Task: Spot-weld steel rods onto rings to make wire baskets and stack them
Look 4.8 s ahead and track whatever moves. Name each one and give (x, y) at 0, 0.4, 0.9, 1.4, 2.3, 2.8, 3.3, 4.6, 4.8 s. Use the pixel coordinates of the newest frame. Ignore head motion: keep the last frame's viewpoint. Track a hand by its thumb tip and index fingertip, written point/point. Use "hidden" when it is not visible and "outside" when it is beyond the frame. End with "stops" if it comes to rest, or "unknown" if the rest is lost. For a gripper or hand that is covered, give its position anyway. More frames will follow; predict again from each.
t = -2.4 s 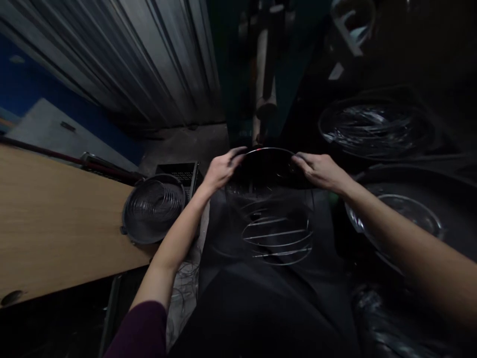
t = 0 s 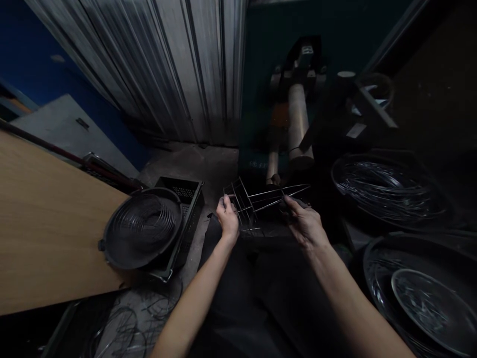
round wire basket with handle: (252, 206) (251, 204) (251, 202) (251, 200) (259, 223) (265, 222) (255, 209) (250, 208) (248, 206)
left hand: (226, 194)/(232, 199) (228, 191)/(234, 196) (227, 188)/(234, 192) (225, 184)/(232, 188) (222, 212)/(234, 217) (235, 207)/(241, 214) (237, 197)/(238, 195) (227, 194)/(232, 194) (226, 192)/(231, 192)
right hand: (282, 195)/(289, 198) (282, 194)/(290, 197) (282, 191)/(289, 195) (289, 197)/(295, 200) (271, 235)/(267, 235) (422, 293)/(423, 301) (395, 262)/(408, 275) unknown

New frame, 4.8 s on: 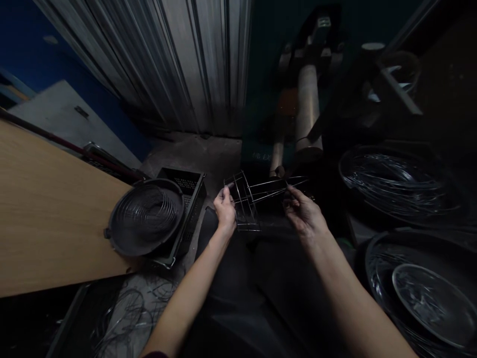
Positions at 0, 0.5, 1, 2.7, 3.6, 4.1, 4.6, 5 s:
round wire basket: hidden hidden hidden (143, 230) (216, 244) (275, 256) (286, 266) (286, 266)
short steel pin: (287, 184) (296, 194) hidden hidden hidden hidden hidden hidden
left hand: (227, 184)/(233, 184) (228, 183)/(234, 183) (226, 180)/(232, 179) (136, 253)/(130, 244) unknown
right hand: (284, 182)/(294, 189) (296, 189)/(302, 193) (307, 202)/(312, 204) unknown

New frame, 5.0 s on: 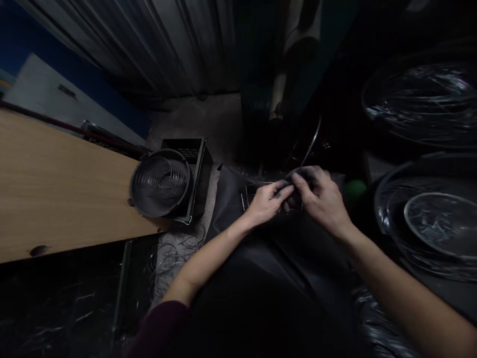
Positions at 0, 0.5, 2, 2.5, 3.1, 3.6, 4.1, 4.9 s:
round wire basket: (261, 197) (282, 178) (274, 129) (276, 133) (278, 138) (278, 138) (273, 140) (272, 139)
curved steel rod: (312, 144) (286, 138) (281, 118) (292, 111) (313, 99) (313, 99) (286, 105) hidden
curved steel rod: hidden hidden hidden hidden hidden (454, 142) (339, 86) (286, 115)
left hand: (291, 190)/(293, 189) (266, 183)/(254, 152) (263, 137)/(248, 100) unknown
right hand: (299, 163)/(300, 168) (278, 129)/(284, 126) (274, 79)/(288, 85) (330, 83)/(329, 86) (421, 231)/(443, 221) outside (324, 82)/(320, 100) (281, 75)/(294, 84)

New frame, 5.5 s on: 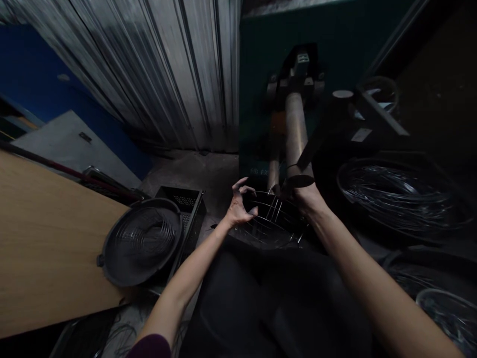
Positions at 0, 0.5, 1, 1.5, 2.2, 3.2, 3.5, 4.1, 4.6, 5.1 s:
round wire basket: (274, 218) (283, 242) (285, 311) (286, 295) (274, 289) (284, 232) (282, 219) (282, 218) (279, 219) (276, 216)
curved steel rod: (280, 206) (312, 210) hidden hidden hidden hidden hidden hidden hidden hidden
left hand: (259, 208)/(247, 180) (271, 245)/(277, 218) (263, 267)/(259, 230) (300, 266)/(299, 251) (276, 263)/(279, 247) (273, 237)/(268, 212) (274, 225)/(265, 199) (273, 216)/(266, 188) (267, 215)/(256, 185) (265, 212)/(250, 182)
right hand: (280, 176)/(289, 177) (309, 178)/(314, 186) (326, 240)/(319, 235) (291, 215)/(280, 197) (274, 272)/(278, 272) (286, 200)/(292, 199) (284, 187)/(292, 188) (283, 180)/(293, 183) (287, 181)/(300, 185) (281, 180)/(293, 179)

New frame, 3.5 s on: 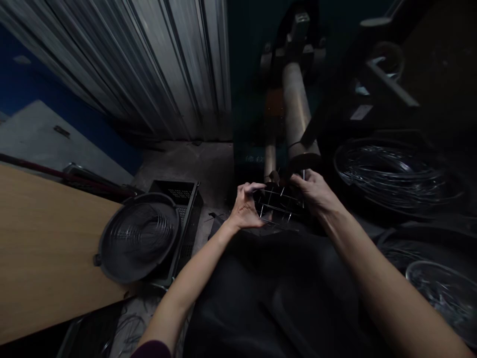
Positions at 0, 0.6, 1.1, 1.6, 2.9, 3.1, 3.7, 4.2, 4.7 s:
round wire basket: (280, 207) (279, 206) (277, 207) (273, 205) (279, 276) (280, 277) (278, 282) (292, 353) (283, 354)
left hand: (271, 213)/(261, 187) (271, 205)/(262, 176) (264, 204)/(251, 174) (262, 201)/(245, 171) (295, 262)/(292, 257) (283, 262)/(278, 260) (286, 235)/(298, 242) (268, 230)/(272, 223) (264, 237)/(270, 229)
right hand: (281, 173)/(290, 174) (280, 167)/(291, 168) (284, 168)/(298, 171) (278, 166)/(291, 164) (296, 247)/(298, 252) (291, 250)/(291, 255) (303, 279)/(293, 274) (313, 244)/(300, 225) (297, 241)/(276, 224)

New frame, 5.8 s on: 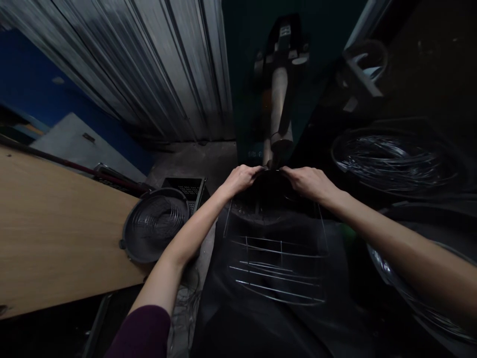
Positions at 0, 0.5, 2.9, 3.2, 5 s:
round wire basket: (276, 256) (270, 252) (259, 236) (258, 217) (247, 193)
left hand: (259, 175)/(264, 170) (259, 173)/(261, 170) (230, 222)/(233, 231) (228, 208)/(231, 216) unknown
right hand: (289, 176)/(281, 170) (282, 173)/(284, 175) (423, 262)/(438, 270) (391, 243)/(393, 247) (276, 177)/(284, 178)

